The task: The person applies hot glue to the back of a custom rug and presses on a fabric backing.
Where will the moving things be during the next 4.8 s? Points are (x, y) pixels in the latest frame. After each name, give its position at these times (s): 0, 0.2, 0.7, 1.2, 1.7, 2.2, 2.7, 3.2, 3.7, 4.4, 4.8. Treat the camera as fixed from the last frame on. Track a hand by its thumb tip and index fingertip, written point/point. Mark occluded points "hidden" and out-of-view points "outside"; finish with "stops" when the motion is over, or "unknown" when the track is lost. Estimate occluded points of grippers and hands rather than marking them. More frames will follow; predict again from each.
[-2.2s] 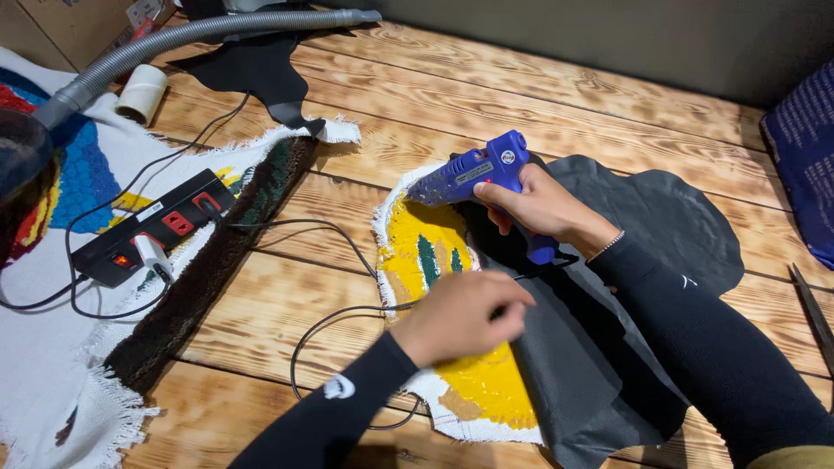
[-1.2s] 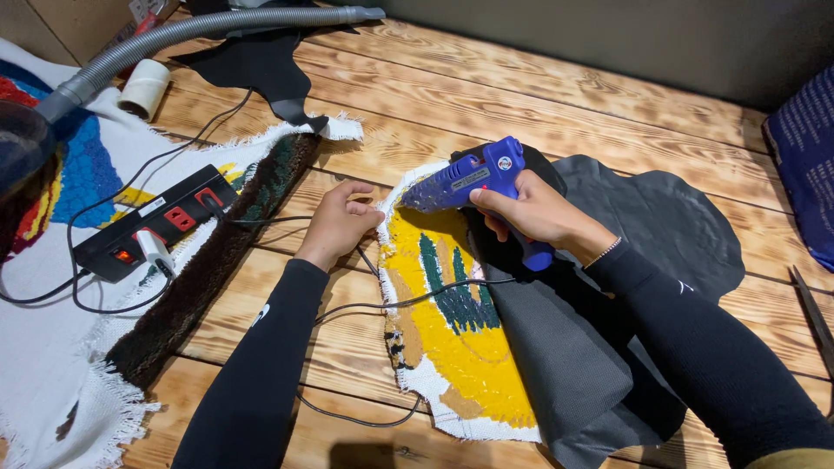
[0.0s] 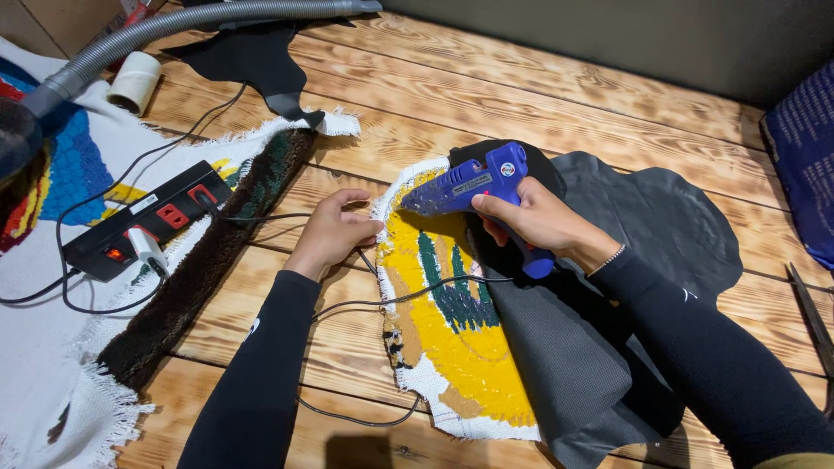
blue hot glue gun: (481, 184) (479, 188) (484, 200) (480, 198) (476, 204) (482, 203) (492, 194) (493, 192) (522, 211) (525, 274) (498, 274)
left hand: (380, 226)/(370, 197) (379, 226)/(370, 197) (377, 227)/(370, 197) (377, 226)/(370, 196) (376, 226)/(369, 196) (376, 225)/(368, 196) (378, 225)/(371, 195) (377, 225)/(370, 193) (495, 251)/(497, 258) (520, 267)/(528, 270) (491, 265)/(499, 266)
right hand: (476, 202)/(488, 223) (474, 206)/(487, 226) (482, 218)/(472, 222) (476, 217)/(484, 237) (472, 225)/(489, 248) (478, 226)/(490, 244) (489, 211)/(496, 238) (486, 212)/(503, 240) (542, 216)/(506, 221) outside outside

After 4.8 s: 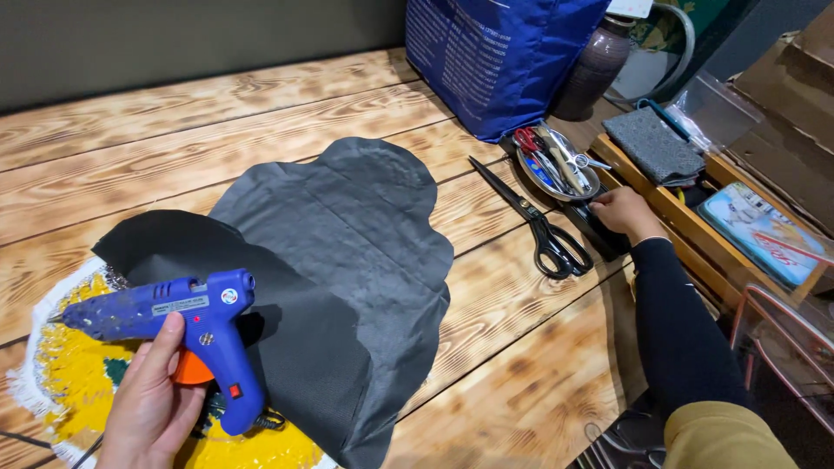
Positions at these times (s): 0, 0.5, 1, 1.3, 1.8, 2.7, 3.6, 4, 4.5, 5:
blue hot glue gun: (190, 319) (191, 315) (205, 303) (196, 309) (187, 307) (198, 310) (153, 265) (116, 246) (112, 248) (124, 246)
long translucent glue stick: hidden hidden (618, 206) (432, 237) (381, 256) (370, 253) (304, 178) (243, 122) (223, 110) (221, 96)
left hand: (169, 319)/(191, 310) (174, 313)/(197, 305) (186, 306)/(206, 296) (177, 311)/(194, 298) (168, 311)/(191, 302) (184, 312)/(209, 300) (118, 317)/(156, 296) (202, 341)/(196, 319) (201, 347)/(201, 325) (199, 348)/(201, 324)
right hand: (588, 208)/(594, 204) (583, 209)/(595, 215) (627, 245)/(620, 257) (374, 259)/(364, 251) (304, 271)/(296, 256) (272, 277)/(268, 273) (169, 286)/(165, 300) (139, 273)/(121, 276) (105, 255)/(124, 272) (122, 254)/(159, 273)

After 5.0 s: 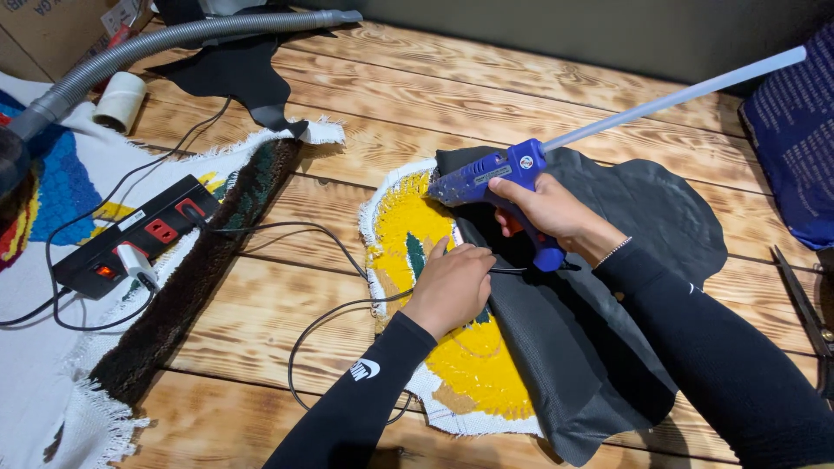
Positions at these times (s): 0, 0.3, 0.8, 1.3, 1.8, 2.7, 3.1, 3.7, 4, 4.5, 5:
blue hot glue gun: (495, 179) (502, 170) (510, 178) (513, 180) (513, 181) (505, 175) (499, 182) (461, 195) (461, 190) (481, 181) (463, 193)
long translucent glue stick: (671, 100) (683, 96) (697, 96) (697, 95) (696, 91) (680, 74) (678, 77) (617, 88) (622, 85) (652, 89) (630, 95)
left hand: (486, 280)/(492, 262) (484, 283)/(491, 263) (486, 284)/(492, 261) (486, 286)/(492, 261) (485, 285)/(491, 261) (486, 288)/(489, 264) (488, 288)/(490, 262) (487, 300)/(484, 275) stops
right hand: (493, 183)/(499, 209) (497, 173)/(502, 204) (507, 182)/(515, 210) (510, 183)/(519, 219) (510, 185)/(522, 222) (497, 184)/(519, 216) (494, 191)/(514, 222) (457, 206)/(459, 222) (457, 200)/(475, 228) (478, 191)/(498, 221) (461, 205)/(462, 214)

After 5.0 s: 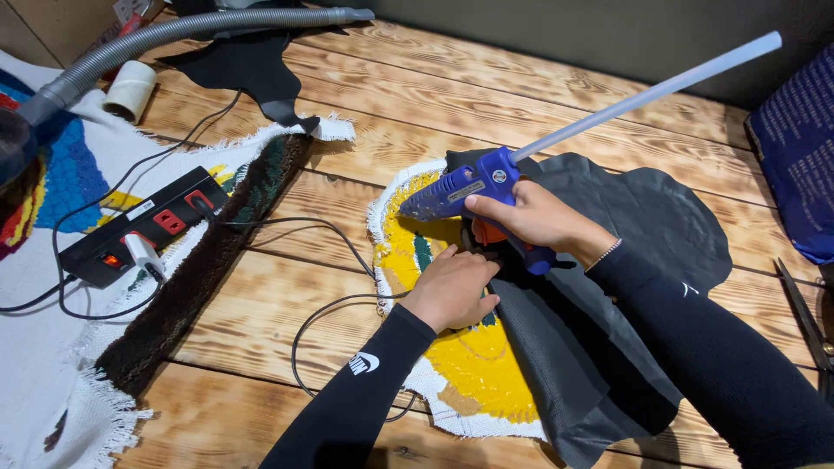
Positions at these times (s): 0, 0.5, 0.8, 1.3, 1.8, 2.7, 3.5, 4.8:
blue hot glue gun: (473, 191) (480, 183) (486, 178) (509, 176) (474, 199) (513, 193) (526, 196) (589, 193)
long translucent glue stick: (644, 99) (649, 98) (658, 99) (689, 98) (633, 97) (692, 101) (705, 125) (652, 242)
left hand: (494, 303)/(492, 272) (494, 301)/(494, 267) (494, 300)/(498, 261) (495, 301)/(501, 259) (493, 307)/(492, 271) (507, 323)/(494, 260) (512, 325)/(502, 277) (504, 338)/(467, 352)
right hand: (471, 204)/(471, 213) (476, 196)/(490, 224) (481, 187)/(495, 216) (504, 187)/(520, 212) (471, 211)/(464, 220) (510, 206)/(529, 233) (518, 214)/(530, 233) (626, 192)/(587, 179)

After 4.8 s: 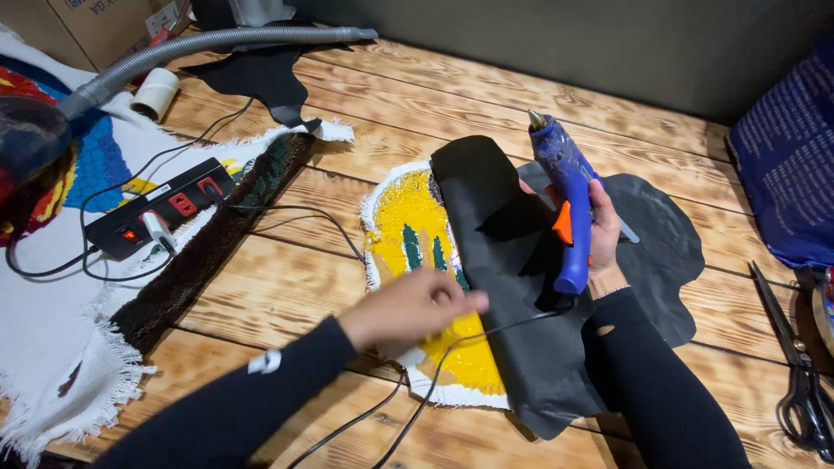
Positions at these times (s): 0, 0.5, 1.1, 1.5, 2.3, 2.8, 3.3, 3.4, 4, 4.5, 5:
blue hot glue gun: (568, 186) (502, 206) (574, 208) (548, 214) stops
long translucent glue stick: (625, 229) (573, 262) (637, 296) (637, 292) (641, 299) (636, 298) (632, 292) stops
dark grey fabric backing: (573, 297) (565, 290) (521, 286) (519, 270) stops
left hand: (484, 304)/(452, 322) (418, 182)/(407, 207) (427, 176)/(412, 177) (492, 191)/(467, 158) (456, 193)/(434, 164) (422, 197)/(400, 173) (416, 224)/(390, 192) (412, 228)/(386, 195) (430, 233)/(418, 200) (447, 196)/(426, 168) (466, 243)/(465, 207)
right hand: (600, 183)/(566, 174) (534, 208)/(476, 204) (607, 215)/(550, 210) (578, 220)/(535, 207) stops

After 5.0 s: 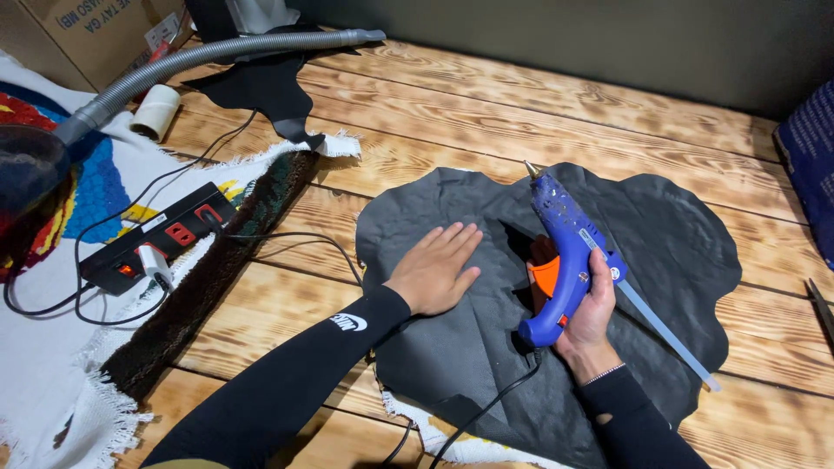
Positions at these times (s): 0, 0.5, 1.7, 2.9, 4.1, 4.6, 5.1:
blue hot glue gun: (567, 240) (561, 244) (549, 234) (485, 196) (525, 215) (529, 229) (550, 249)
long translucent glue stick: (666, 334) (665, 332) (654, 315) (607, 197) (631, 242) (635, 263) (660, 307)
dark grey fabric backing: (529, 302) (529, 302) (517, 303) (504, 315) (524, 305) (520, 308) (505, 311)
left hand: (475, 268)/(474, 226) (426, 273)/(407, 232) (374, 241)/(352, 227) (383, 227)/(365, 211) (412, 188)/(400, 199) (394, 200)/(373, 204) (397, 277)/(393, 226)
right hand: (601, 249)/(553, 232) (593, 250)/(547, 235) (581, 238)/(536, 224) (496, 181)/(464, 195) (544, 207)/(499, 215) (555, 223)/(505, 231) (580, 247)/(522, 251)

